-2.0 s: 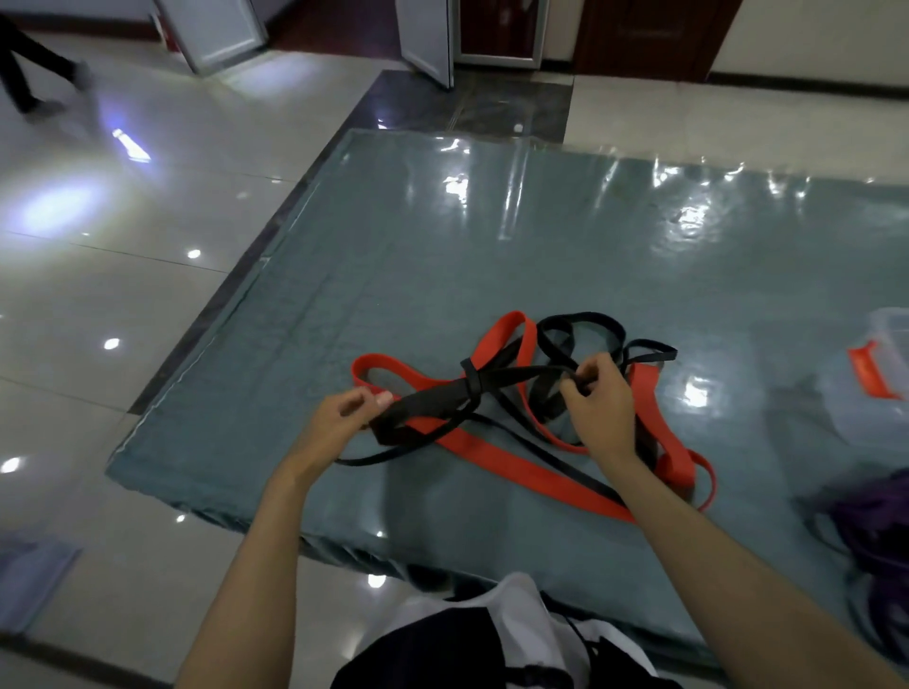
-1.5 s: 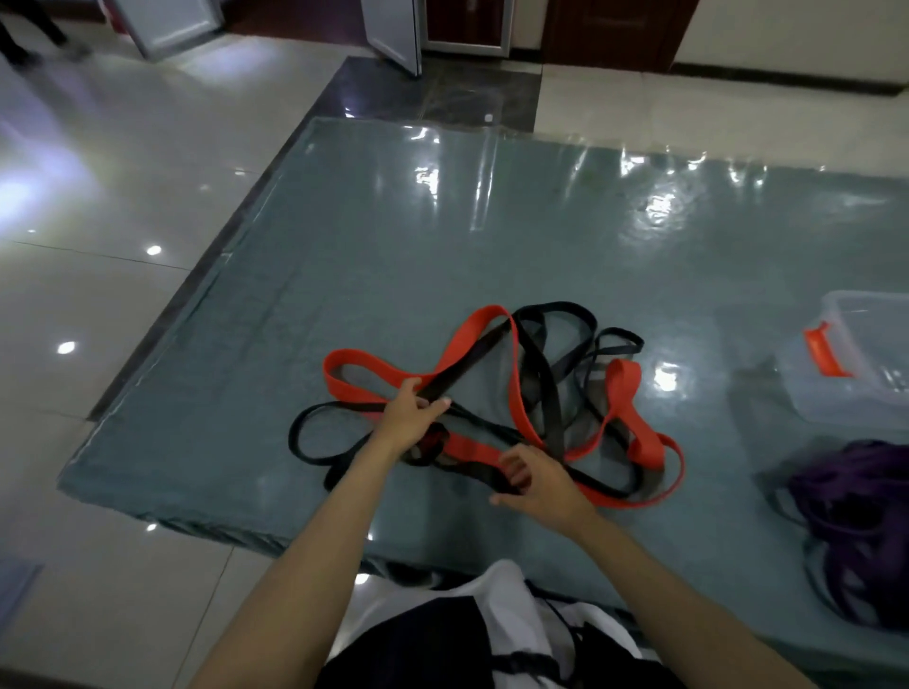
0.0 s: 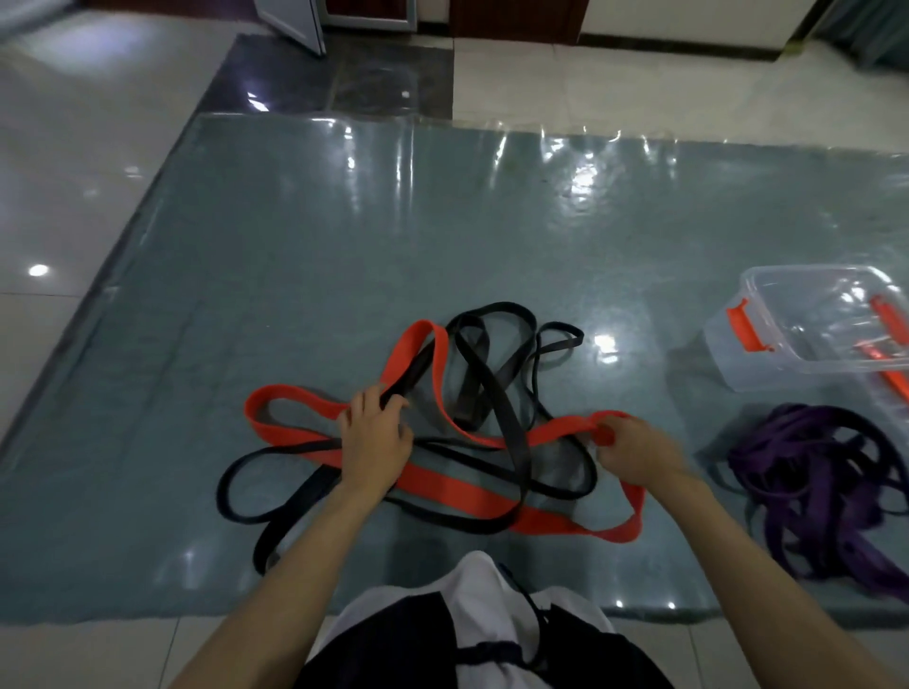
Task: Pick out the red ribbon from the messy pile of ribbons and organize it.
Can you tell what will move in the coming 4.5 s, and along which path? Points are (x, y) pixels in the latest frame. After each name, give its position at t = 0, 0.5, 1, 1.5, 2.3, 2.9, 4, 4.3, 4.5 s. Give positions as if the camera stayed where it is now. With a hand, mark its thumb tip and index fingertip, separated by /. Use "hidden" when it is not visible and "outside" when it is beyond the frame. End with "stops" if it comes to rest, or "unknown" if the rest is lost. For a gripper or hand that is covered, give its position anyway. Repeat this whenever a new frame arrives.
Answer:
red ribbon: (476, 440) (462, 491) (457, 484) (439, 422) (415, 423) (478, 461) (505, 477) (496, 438) (493, 406)
black ribbon: (440, 426) (424, 437) (401, 430) (398, 408) (391, 411) (396, 430) (419, 428) (418, 427) (413, 419)
left hand: (400, 430)/(402, 413) (470, 449)/(460, 434) (335, 380)/(313, 364) (273, 358)/(248, 338) (296, 366)/(295, 343) (249, 379)/(254, 368) (332, 420)/(331, 434) (312, 417)/(312, 384) (287, 411)/(284, 375)
right hand: (593, 442)/(589, 437) (583, 437)/(558, 414) (542, 440)/(542, 417) (465, 441)/(462, 423) (434, 419)/(426, 418) (552, 409)/(532, 408) (510, 433)/(516, 448) (486, 450)/(502, 429) (497, 435)/(491, 405)

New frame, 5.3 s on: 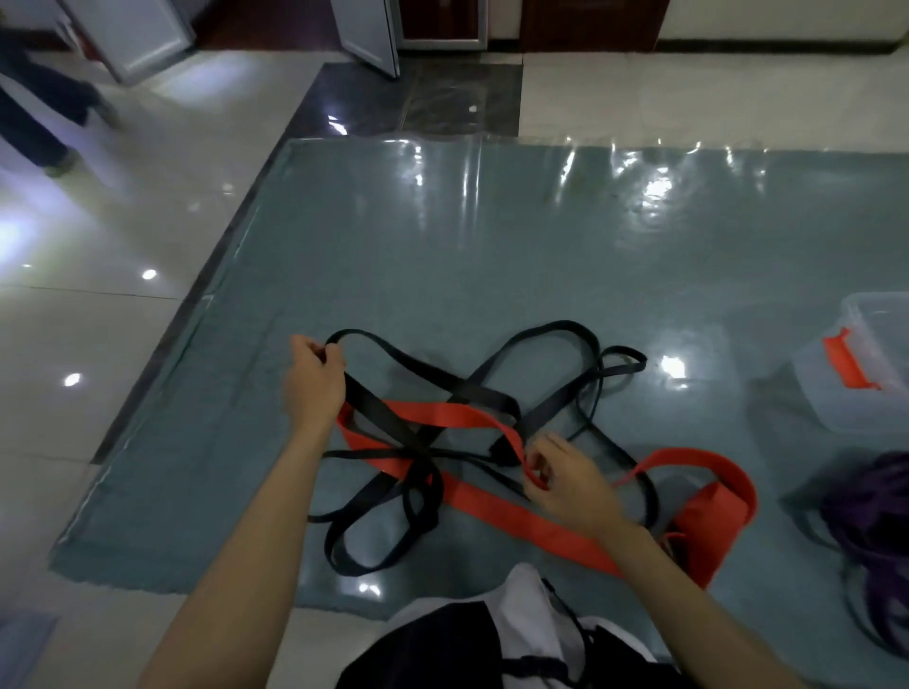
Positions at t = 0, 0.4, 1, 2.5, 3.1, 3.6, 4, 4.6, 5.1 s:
red ribbon: (533, 469) (526, 500) (532, 490) (548, 467) (559, 439) (546, 447) (558, 461) (540, 463) (543, 472)
black ribbon: (462, 433) (450, 472) (436, 479) (432, 432) (434, 406) (429, 403) (443, 418) (429, 445) (420, 450)
left hand: (327, 349)/(325, 357) (332, 356)/(326, 368) (355, 370)/(341, 380) (413, 388)/(361, 319) (359, 312)/(338, 279) (372, 359)/(366, 329) (452, 436)/(417, 434) (379, 409)/(392, 390) (341, 423)/(325, 414)
right hand: (524, 479)/(535, 472) (515, 478)/(515, 483) (520, 423)/(531, 436) (468, 313)/(465, 305) (537, 379)/(531, 358) (521, 407)/(529, 365) (549, 421)/(531, 399) (536, 468)/(522, 454) (540, 480)/(539, 486)

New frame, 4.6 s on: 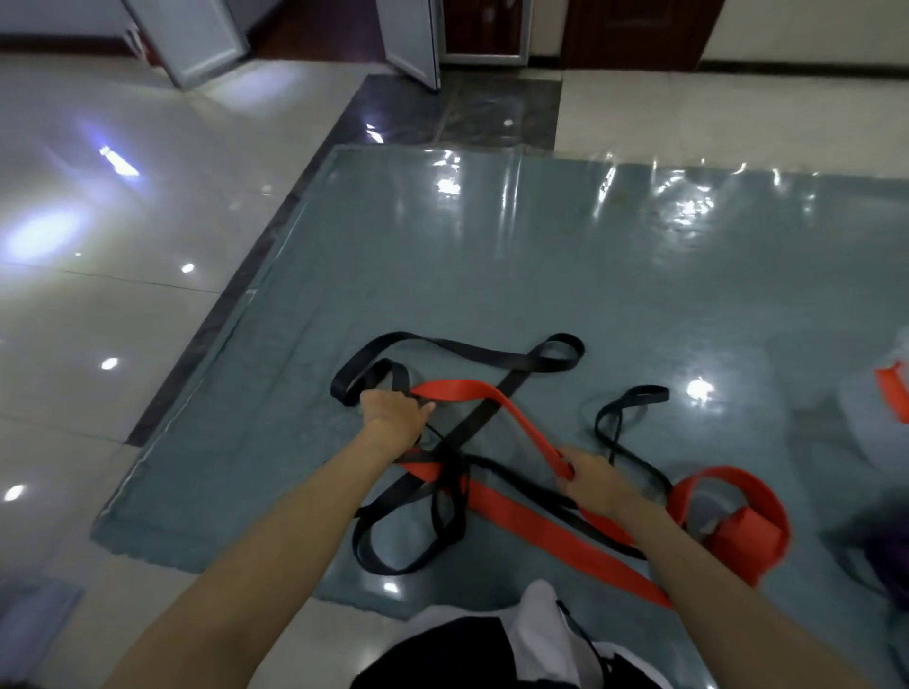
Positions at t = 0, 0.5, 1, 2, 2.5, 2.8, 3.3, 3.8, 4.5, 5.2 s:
red ribbon: (568, 476) (570, 485) (568, 481) (592, 456) (635, 464) (636, 467) (634, 471) (628, 474) (615, 432) (614, 459)
black ribbon: (462, 448) (453, 452) (461, 451) (461, 451) (455, 449) (452, 444) (445, 448) (436, 452) (444, 444) (444, 444)
left hand: (411, 410)/(424, 392) (374, 420)/(358, 411) (391, 412)/(373, 420) (538, 387)/(545, 379) (420, 445)/(422, 431) (418, 391)/(422, 395) (400, 406)/(399, 372) (334, 437)/(324, 423) (587, 406)/(578, 387) (549, 402)/(537, 391)
right hand: (564, 480)/(550, 465) (568, 492)/(566, 498) (566, 489)/(565, 491) (566, 394)/(561, 387) (642, 393)/(624, 391) (648, 396)/(631, 398) (646, 405)/(622, 406) (639, 404)/(618, 405) (595, 349)/(572, 348) (626, 470)/(624, 446)

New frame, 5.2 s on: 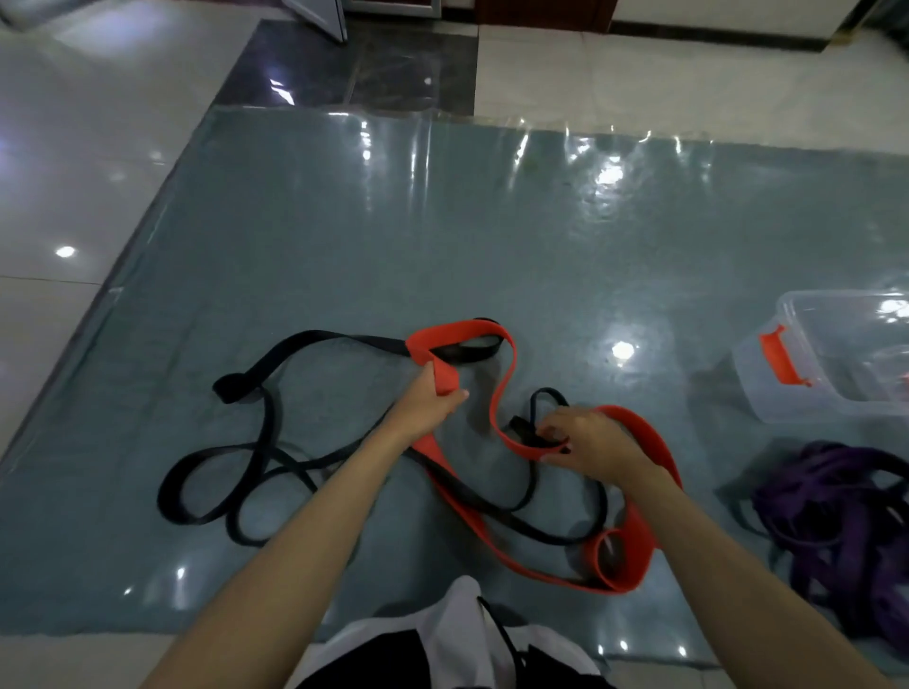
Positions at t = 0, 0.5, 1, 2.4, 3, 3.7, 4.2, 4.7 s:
red ribbon: (533, 448) (569, 416) (559, 417) (531, 447) (517, 445) (611, 448) (664, 510) (662, 496)
black ribbon: (355, 443) (355, 443) (355, 443) (353, 446) (351, 448) (341, 445) (336, 452) (336, 452)
left hand: (465, 395)/(452, 385) (464, 393)/(461, 373) (494, 390)/(497, 383) (308, 391)/(300, 395) (323, 426)/(326, 422) (485, 475)/(485, 474) (634, 552)/(600, 484) (630, 547)/(612, 474)
right hand: (544, 457)/(542, 432) (610, 367)/(608, 351) (565, 408)/(568, 394) (530, 437)/(520, 419) (474, 403)/(493, 418) (647, 400)/(643, 383) (738, 513)/(728, 499) (699, 497)/(704, 497)

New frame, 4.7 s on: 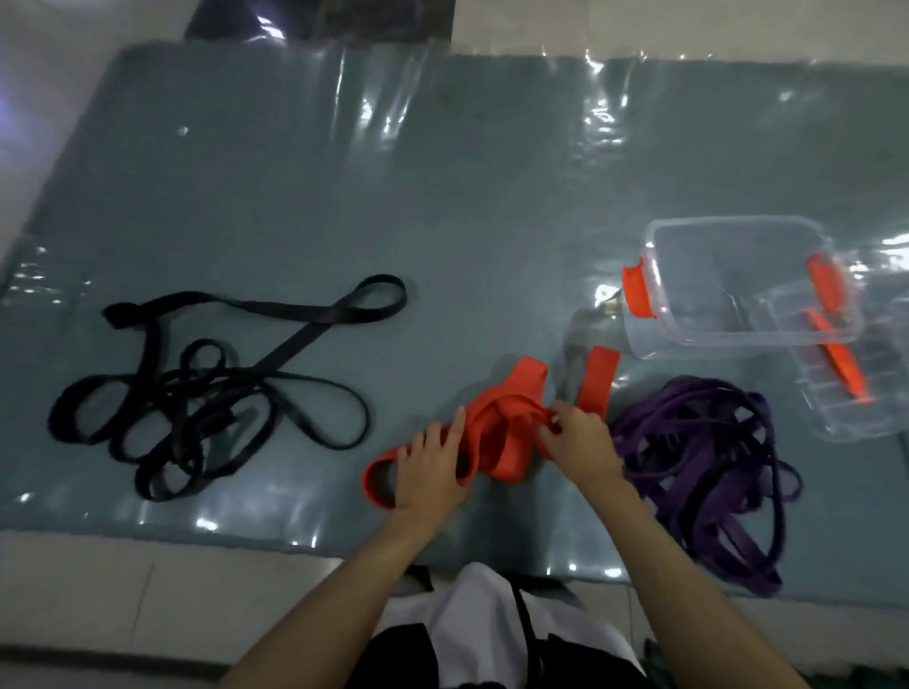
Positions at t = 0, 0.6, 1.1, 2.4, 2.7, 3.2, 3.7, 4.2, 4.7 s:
red ribbon: (504, 426) (507, 436) (481, 441) outside outside outside outside outside outside
left hand: (469, 471)/(458, 405) (466, 471)/(440, 415) (478, 417)/(467, 373) outside outside outside outside outside outside
right hand: (539, 427)/(548, 428) (494, 451)/(520, 422) (554, 388)/(565, 342) outside outside outside outside outside outside

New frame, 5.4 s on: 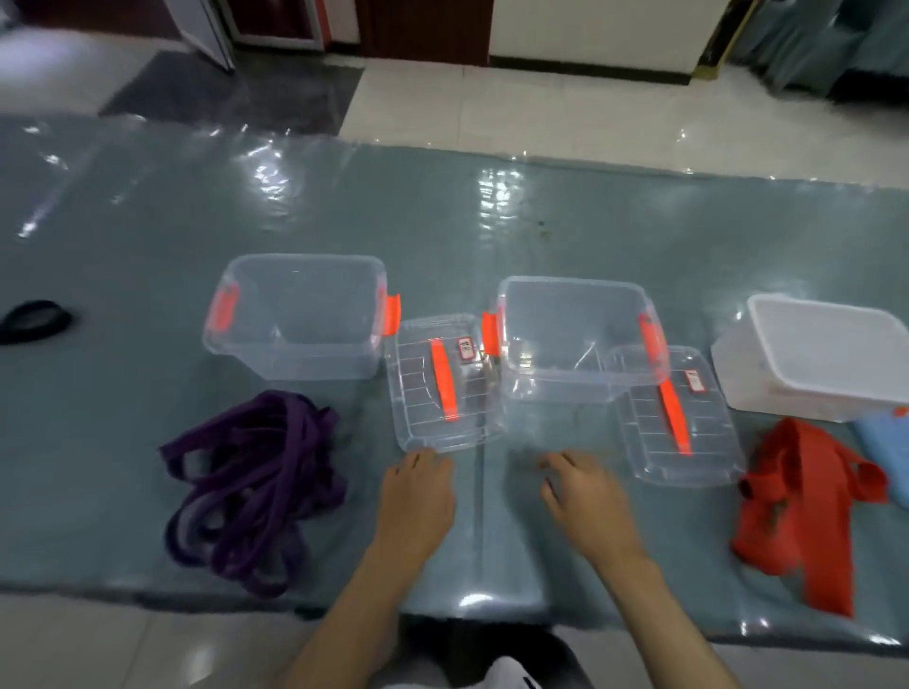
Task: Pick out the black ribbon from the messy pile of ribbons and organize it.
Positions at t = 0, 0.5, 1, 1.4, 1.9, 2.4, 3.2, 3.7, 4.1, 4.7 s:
black ribbon: (34, 321) (34, 321) (34, 321) (34, 321) (34, 321) (34, 321) outside outside outside outside
left hand: (444, 481)/(447, 461) (302, 512)/(303, 487) (150, 487)/(162, 470) (19, 478)/(48, 459) outside outside outside outside outside outside
right hand: (549, 482)/(545, 467) (423, 485)/(415, 467) (250, 464)/(250, 453) (102, 474)/(109, 465) outside outside outside outside outside outside

